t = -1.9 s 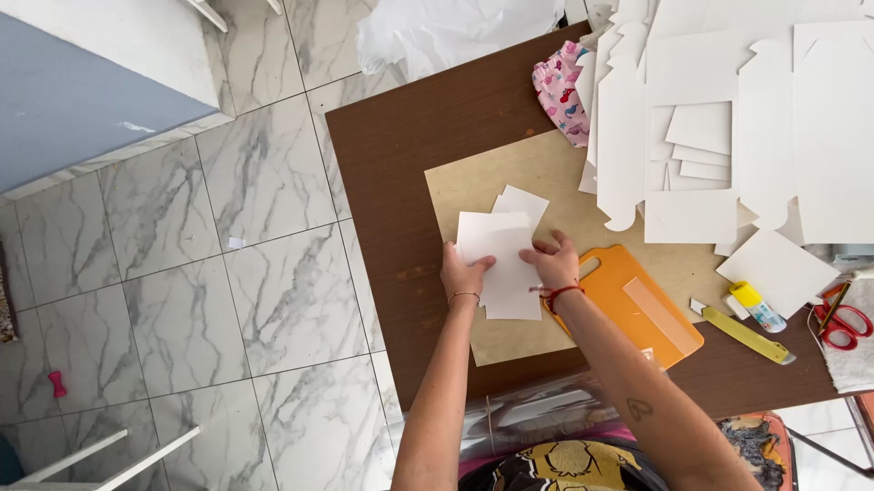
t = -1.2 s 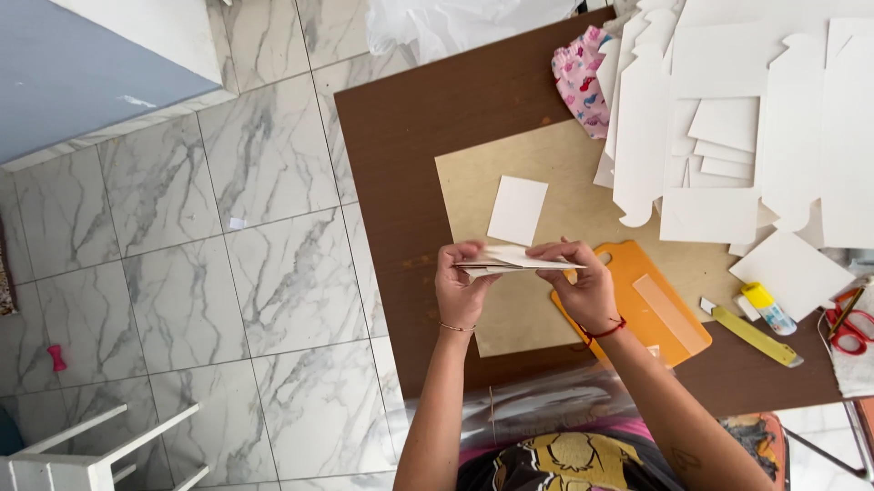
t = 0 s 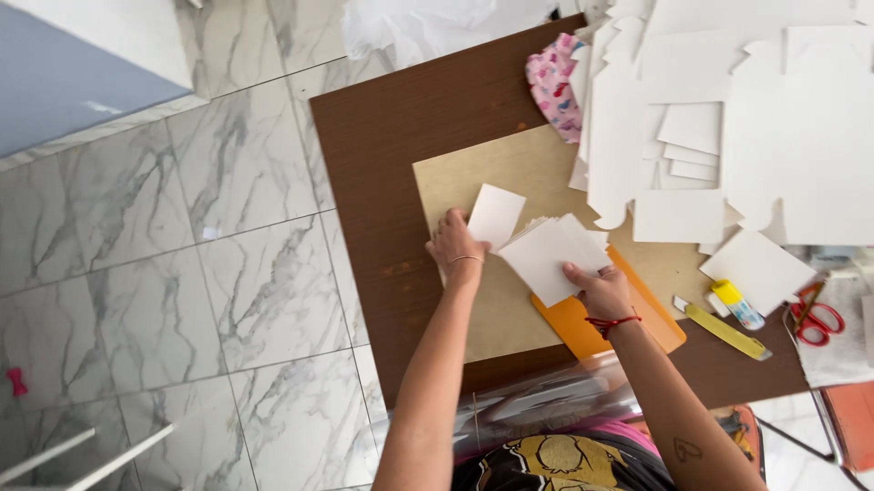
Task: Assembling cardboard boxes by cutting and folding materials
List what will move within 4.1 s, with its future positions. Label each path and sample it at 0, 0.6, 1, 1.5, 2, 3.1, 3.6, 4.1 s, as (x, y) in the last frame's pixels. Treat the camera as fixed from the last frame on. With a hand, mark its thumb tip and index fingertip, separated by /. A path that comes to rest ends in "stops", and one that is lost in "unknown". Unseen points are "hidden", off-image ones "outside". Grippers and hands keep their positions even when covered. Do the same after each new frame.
stack of white cards: (553, 258) (750, 305) (767, 288) (823, 312) (794, 322) stops
clear plastic sheet: (519, 406) (519, 406) (519, 394) (507, 400) (517, 393) (558, 393) (595, 402) (492, 314)
rubber band: hidden hidden hidden hidden (472, 411) (443, 398) (308, 422) hidden
left hand: (488, 246)/(463, 218) (528, 352)/(527, 330) (551, 432)/(551, 378) (512, 451)/(501, 380) (499, 440)/(473, 401) (428, 416)/(408, 425) (319, 416)/(315, 422) (468, 383)/(484, 360)
right hand: (558, 260)/(570, 258) (777, 312)/(781, 321) (799, 295)/(808, 301) (847, 347)/(851, 353) (530, 457)/(515, 390) (572, 434)/(561, 390) (605, 452)/(601, 394) (530, 406)/(530, 356)

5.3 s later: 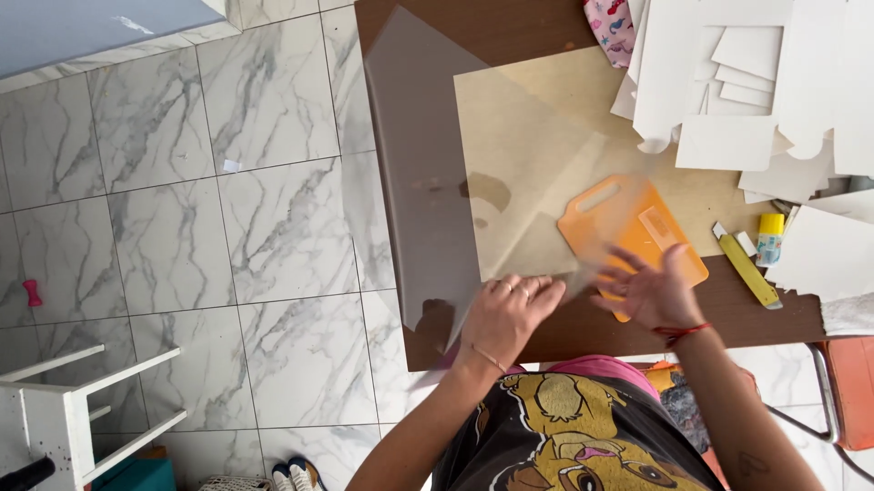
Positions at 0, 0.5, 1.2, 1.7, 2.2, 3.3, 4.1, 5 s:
clear plastic sheet: (485, 191) (485, 214) (517, 182) (504, 182) stops
rubber band: hidden hidden hidden hidden (560, 316) (703, 223) stops
white rectangular card: hidden hidden hidden hidden hidden (839, 254) (834, 267) (636, 319)
left hand: (545, 295)/(558, 288) (533, 342)/(546, 339) (503, 343)/(524, 325) (460, 340)/(443, 298) (544, 302)/(557, 303) (518, 341)/(510, 269) (517, 340)/(507, 270) (523, 358)/(534, 314)
right hand: (687, 245)/(609, 248) (656, 276)/(637, 268) (620, 308)/(629, 293) (644, 310)/(656, 293) (554, 328)/(553, 314) (809, 272)/outside (859, 310)/outside (669, 301)/(673, 292)

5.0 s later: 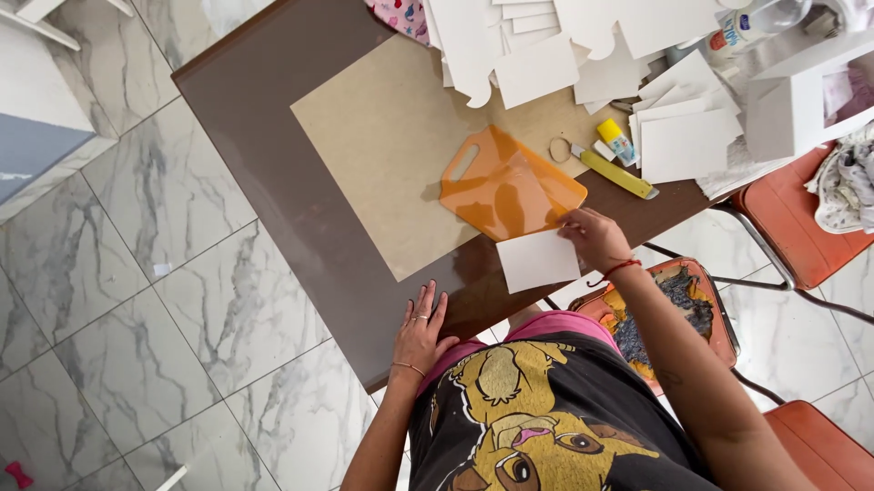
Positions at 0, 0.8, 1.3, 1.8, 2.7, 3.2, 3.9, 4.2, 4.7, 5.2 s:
clear plastic sheet: (376, 177) (376, 177) (376, 177) (376, 177) (372, 188) (385, 200) (406, 226) stops
left hand: (458, 339)/(447, 294) (494, 311)/(496, 270) (494, 308)/(500, 270) (498, 319)/(490, 269) (502, 316)/(505, 315) (524, 306)/(520, 290) (501, 303)/(494, 306) (507, 303)/(499, 303) (520, 290)/(514, 284) (519, 294)/(514, 291)
right hand: (559, 231)/(558, 222) (579, 250)/(572, 240) (555, 253)/(566, 248) (571, 257)/(578, 243) (564, 243)/(569, 244) (567, 247)/(568, 245) (571, 244)/(573, 240) (574, 247)/(575, 242) (578, 241)/(575, 236) (582, 245)/(580, 239)

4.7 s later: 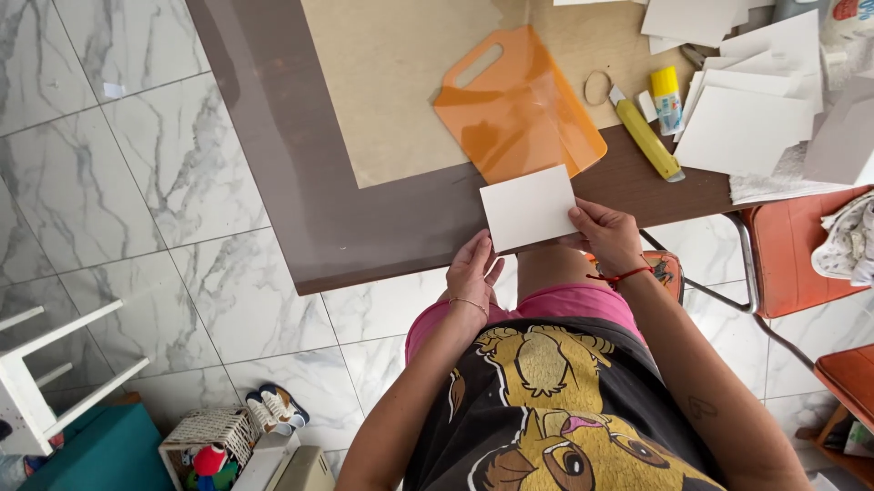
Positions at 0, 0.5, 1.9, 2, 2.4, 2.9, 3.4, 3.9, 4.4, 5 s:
clear plastic sheet: (382, 123) (387, 126) (382, 127) (381, 128) (380, 134) (381, 137) (379, 140) (379, 142) (379, 135) (375, 129)
left hand: (488, 241)/(485, 233) (485, 245)/(481, 240) (488, 242)/(488, 240) (486, 242)/(487, 240) (489, 240)/(487, 241) (486, 241)/(485, 241) (465, 241)/(477, 236) (481, 244)/(477, 238) (481, 244)/(476, 237) (517, 261)/(496, 233)
right hand: (571, 208)/(569, 201) (574, 213)/(574, 206) (564, 215)/(571, 208) (562, 215)/(569, 208) stops

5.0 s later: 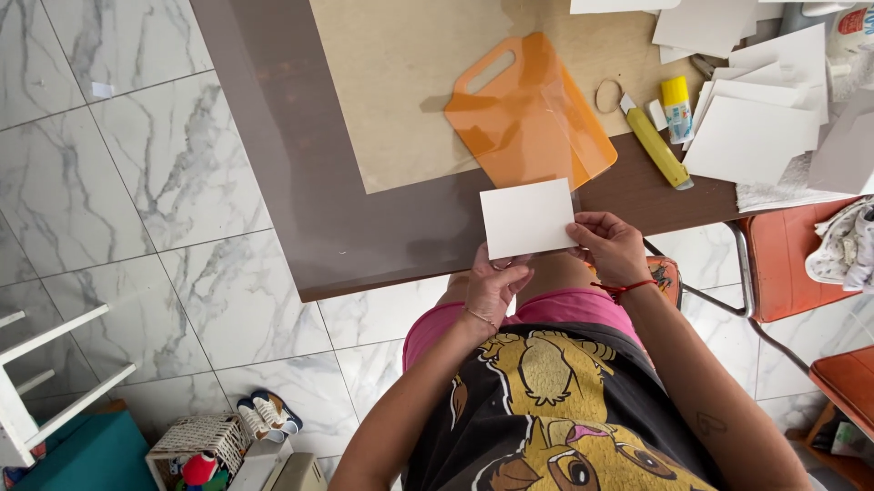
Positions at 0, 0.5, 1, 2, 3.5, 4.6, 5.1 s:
stack of white cards: (750, 132) (750, 132) (750, 132) (727, 150) (645, 181) stops
clear plastic sheet: (385, 134) (387, 136) (382, 114) (399, 114) (410, 155) stops
red-handled scissors: hidden hidden hidden (783, 137) (677, 175) (607, 172) (608, 171)
left hand: (528, 268)/(506, 240) (518, 245)/(514, 246) (525, 247)/(519, 252) (526, 240)/(526, 248) (516, 243)/(512, 241) (519, 246)/(522, 248) (518, 248)/(517, 246)
right hand: (567, 226)/(576, 219) (568, 224)/(577, 218) (603, 223)/(603, 206) (809, 99)/(790, 83) (697, 183)/(691, 203) (626, 194)/(619, 188) (628, 191)/(622, 184)

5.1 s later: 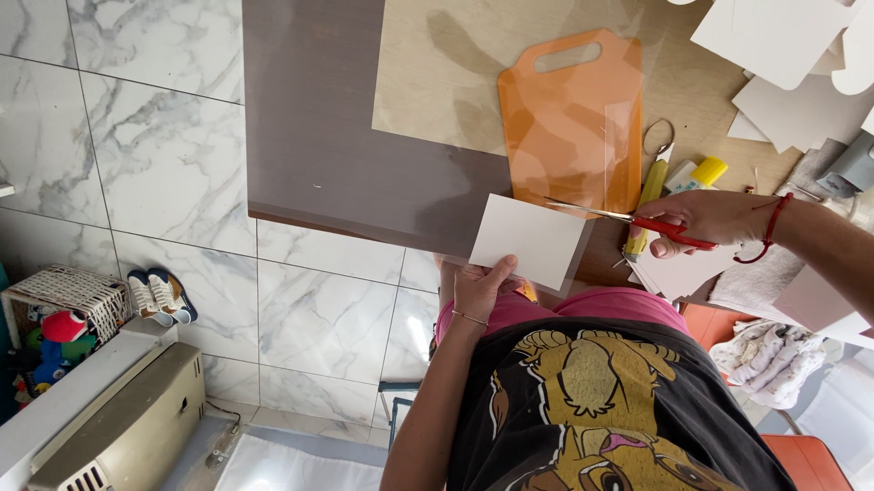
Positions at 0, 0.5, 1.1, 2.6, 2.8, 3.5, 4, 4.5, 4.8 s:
clear plastic sheet: (437, 112) (436, 113) (436, 115) (436, 119) (434, 121) (443, 118) (447, 104) (452, 68) (446, 65)
white rectangular card: (527, 241) (528, 242) (528, 242) (537, 253) (537, 253) (545, 252) (543, 248) (554, 248) (553, 247)
red-handled scissors: (635, 221) (635, 222) (635, 222) (584, 215) (584, 216) (639, 229) (626, 251) (625, 241) (627, 244)
left hand: (513, 258)/(512, 254) (514, 259)/(512, 256) (514, 259)/(513, 259) (523, 269)/(520, 273) (523, 270)/(522, 270) (532, 268)/(532, 270) (527, 266)/(526, 269) (555, 236)/(585, 188) (554, 238)/(570, 218)
right hand: (647, 252)/(639, 238) (647, 259)/(643, 238) (651, 246)/(648, 252) (597, 246)/(589, 240) (598, 242)/(601, 243) (653, 267)/(660, 268) (578, 271)/(603, 270) (586, 272)/(619, 281) (586, 273)/(612, 282)

